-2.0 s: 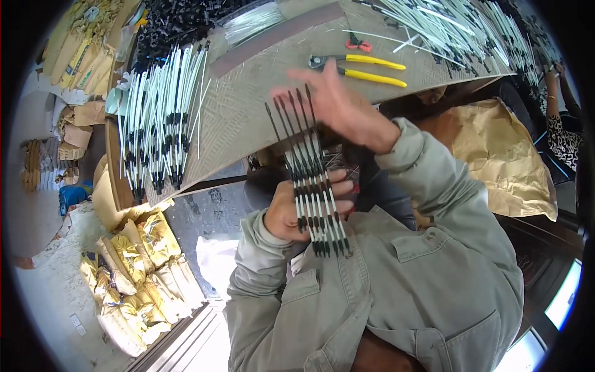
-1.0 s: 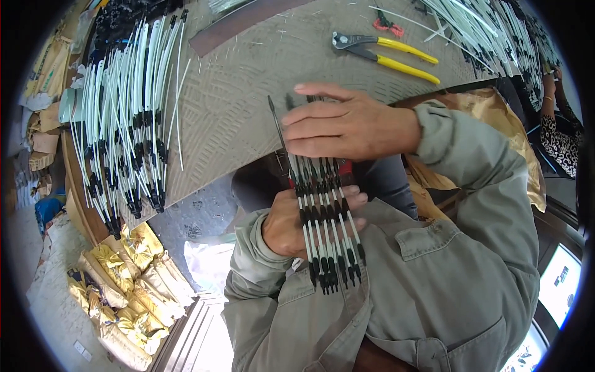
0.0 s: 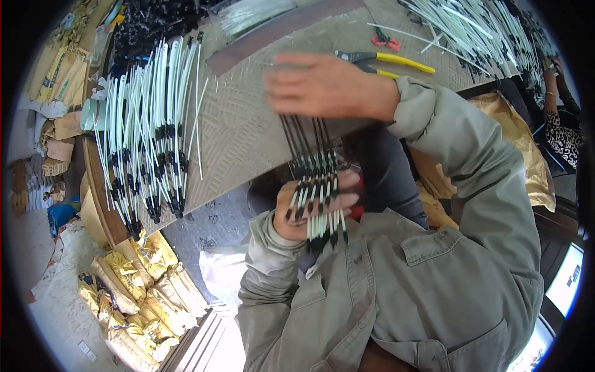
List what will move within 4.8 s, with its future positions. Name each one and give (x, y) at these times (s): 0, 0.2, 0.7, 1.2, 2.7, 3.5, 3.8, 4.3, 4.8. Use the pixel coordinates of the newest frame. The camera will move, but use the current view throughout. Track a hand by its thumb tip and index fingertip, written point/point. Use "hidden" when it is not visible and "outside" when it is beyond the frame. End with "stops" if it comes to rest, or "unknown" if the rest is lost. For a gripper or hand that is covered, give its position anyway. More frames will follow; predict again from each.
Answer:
bundle of black and white umbrella ribs: (316, 179) (322, 165) (320, 156) (316, 150) stops
left hand: (342, 214)/(355, 194) (350, 200)/(362, 185) (352, 195)/(354, 172) (342, 179)/(348, 160) (315, 170)/(299, 146) (320, 170)/(309, 150) (322, 169)/(319, 153) (316, 168)/(317, 157) (327, 170)/(328, 151)
right hand: (301, 102)/(281, 96) (317, 77)/(283, 56) (292, 95)/(263, 77) (259, 8)/(260, 6) (378, 161)/(364, 145) (375, 163)/(361, 152) (371, 164)/(360, 150) (372, 166)/(360, 148) (376, 170)/(367, 153)

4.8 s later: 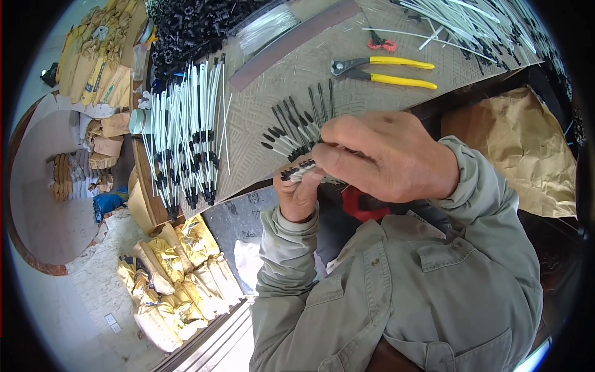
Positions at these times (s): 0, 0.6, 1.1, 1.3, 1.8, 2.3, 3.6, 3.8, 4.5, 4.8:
left hand: (317, 169)/(319, 153) (304, 177)/(317, 154) (289, 177)/(320, 153) (299, 183)/(320, 157) (298, 178)/(308, 150) (335, 168)/(335, 151) (327, 164)/(330, 147) (325, 163)/(329, 148) (328, 167)/(332, 151) (332, 169)/(337, 152)
right hand: (344, 169)/(324, 154) (342, 171)/(327, 160) (339, 161)/(324, 156) (340, 159)/(324, 153) (338, 167)/(320, 157) (293, 66)/(281, 61) (356, 110)/(325, 106) (355, 108)/(319, 105) (351, 103)/(324, 99) (325, 117)/(314, 109)

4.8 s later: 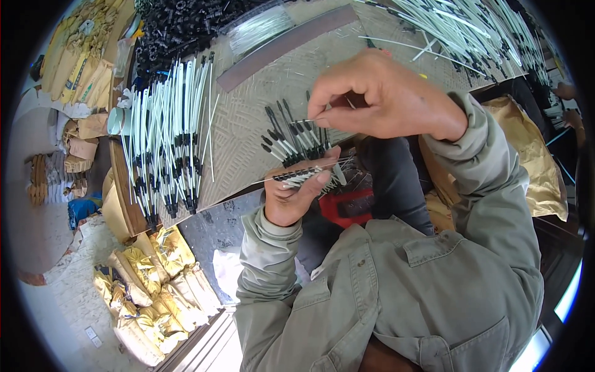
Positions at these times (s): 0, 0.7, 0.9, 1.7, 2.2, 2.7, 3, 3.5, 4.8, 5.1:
bundle of black and white umbrella ribs: (303, 156) (299, 157) (300, 159) (297, 163) (294, 162) (296, 162) (293, 164) (290, 167) (288, 183) (286, 184)
thin metal wire: (302, 171) (293, 173) (293, 178) (293, 182) (293, 182) (290, 185) (291, 186) (292, 193) (288, 204) (291, 204)
thin metal wire: (305, 121) (296, 126) (301, 127) (286, 137) (285, 134) (288, 136) (279, 137) (273, 143) (279, 161) (271, 162)
left hand: (326, 177)/(331, 159) (323, 176)/(329, 160) (324, 177)/(330, 161) (323, 181)/(326, 163) (324, 182)/(329, 165) (322, 184)/(327, 166) (322, 186)/(326, 169) (324, 187)/(326, 174) (318, 199)/(313, 191) (324, 195)/(324, 180)
right hand: (328, 123)/(317, 113) (313, 133)/(292, 128) (314, 133)/(300, 126) (303, 140)/(297, 133) (305, 132)/(295, 125) (300, 139)/(282, 134) (296, 140)/(288, 132) (292, 145)/(284, 137) (296, 158)/(297, 148) (293, 163)/(281, 149)

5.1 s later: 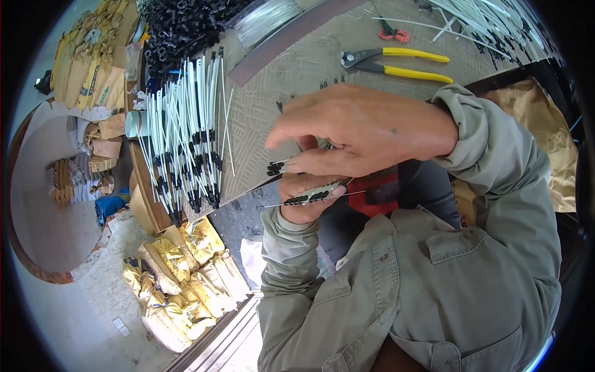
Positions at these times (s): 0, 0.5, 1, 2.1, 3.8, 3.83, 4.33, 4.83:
bundle of black and white umbrella ribs: (302, 181) (316, 161) (314, 170) (312, 168) (321, 165) (321, 165) (316, 172) (323, 166)
thin metal wire: (310, 200) (319, 176) (315, 186) (316, 186) (323, 171) (322, 172) (315, 175) (308, 178)
thin metal wire: (284, 162) hidden hidden (298, 152) hidden hidden hidden hidden
left hand: (344, 190)/(343, 175) (343, 175)/(330, 151) (343, 178)/(270, 147) (346, 178)/(280, 151) (357, 169)/(302, 128) (356, 169)/(301, 127) (353, 178)/(299, 139) (352, 177)/(311, 139)
right hand: (307, 161)/(294, 148) (323, 137)/(300, 133) (314, 153)/(297, 150) (315, 151)/(316, 146) (326, 138)/(333, 134) (324, 139)/(332, 136) (316, 143)/(325, 137) (310, 136)/(317, 126)

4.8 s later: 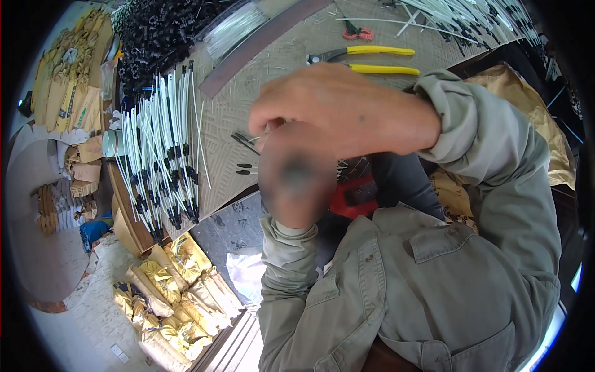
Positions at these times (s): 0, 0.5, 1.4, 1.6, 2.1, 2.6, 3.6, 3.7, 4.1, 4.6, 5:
bundle of black and white umbrella ribs: (296, 167) (298, 160) (300, 165) (295, 170) (292, 168) (284, 169) (314, 150) (320, 146) (318, 143) (314, 145) (309, 155)
thin metal wire: (283, 183) (276, 186) (283, 190) (280, 192) (276, 202) (273, 208) (331, 163) (338, 158) (336, 154) (328, 153) (311, 161)
thin metal wire: hidden (295, 144) (310, 138) (283, 144) (275, 145) (274, 149) (312, 135) (320, 128) (323, 130) (322, 136) (312, 150)
small red-handled scissors: (357, 33) (355, 31) hidden hidden hidden hidden hidden hidden (383, 136) (388, 164) (383, 194)
left hand: (328, 177)/(282, 143) (321, 178)/(279, 152) (327, 178)/(272, 146) (324, 180)/(265, 152) (324, 181)/(274, 158) (321, 191)/(258, 169) (333, 172)/(296, 134) (335, 174)/(301, 132) (332, 173)/(299, 133) (329, 165)/(286, 132) (328, 164)/(308, 141)
right hand: (279, 138)/(285, 127) (367, 36)/(367, 29) (359, 80)/(330, 53) (358, 144)/(317, 127) (355, 148)/(312, 126) (345, 159)/(323, 132) (363, 128)/(329, 126) (381, 118)/(325, 119) (349, 128)/(337, 126) (346, 136)/(316, 139) (342, 149)/(300, 148)

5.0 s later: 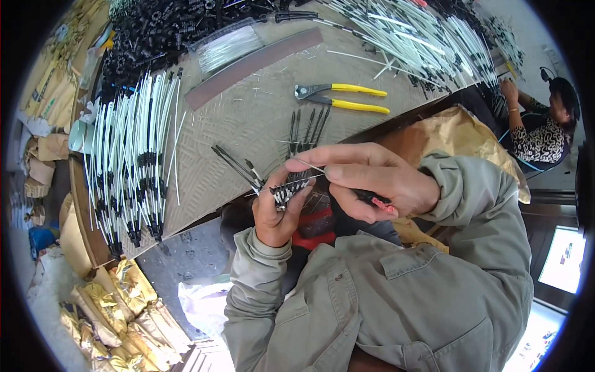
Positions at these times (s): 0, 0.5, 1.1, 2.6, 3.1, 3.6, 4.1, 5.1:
bundle of black and white umbrella ribs: (288, 179) (283, 172) (275, 189) (280, 179) (282, 199) (271, 217) (263, 219) (260, 221)
thin metal wire: (290, 184) (275, 178) (263, 198) (265, 199) (279, 227) (275, 240) (263, 240) (264, 236)
thin metal wire: (311, 166) hidden hidden (282, 147) (275, 180) (251, 200) (244, 200) (232, 201)
small red-handled scissors: (377, 201) (363, 117) (349, 63) stops
left hand: (305, 188)/(290, 164) (297, 189)/(278, 163) (298, 195)/(273, 165) (302, 197)/(258, 164) (305, 213)/(302, 198) (289, 222)/(284, 207) (280, 227)/(272, 188) (275, 229)/(278, 191)
right hand: (340, 165)/(296, 164) (346, 147)/(324, 126) (290, 148)/(279, 136) (296, 152)/(283, 135) (287, 188)/(264, 176) (269, 194)/(268, 191) (268, 191)/(256, 192) (258, 197)/(250, 191)

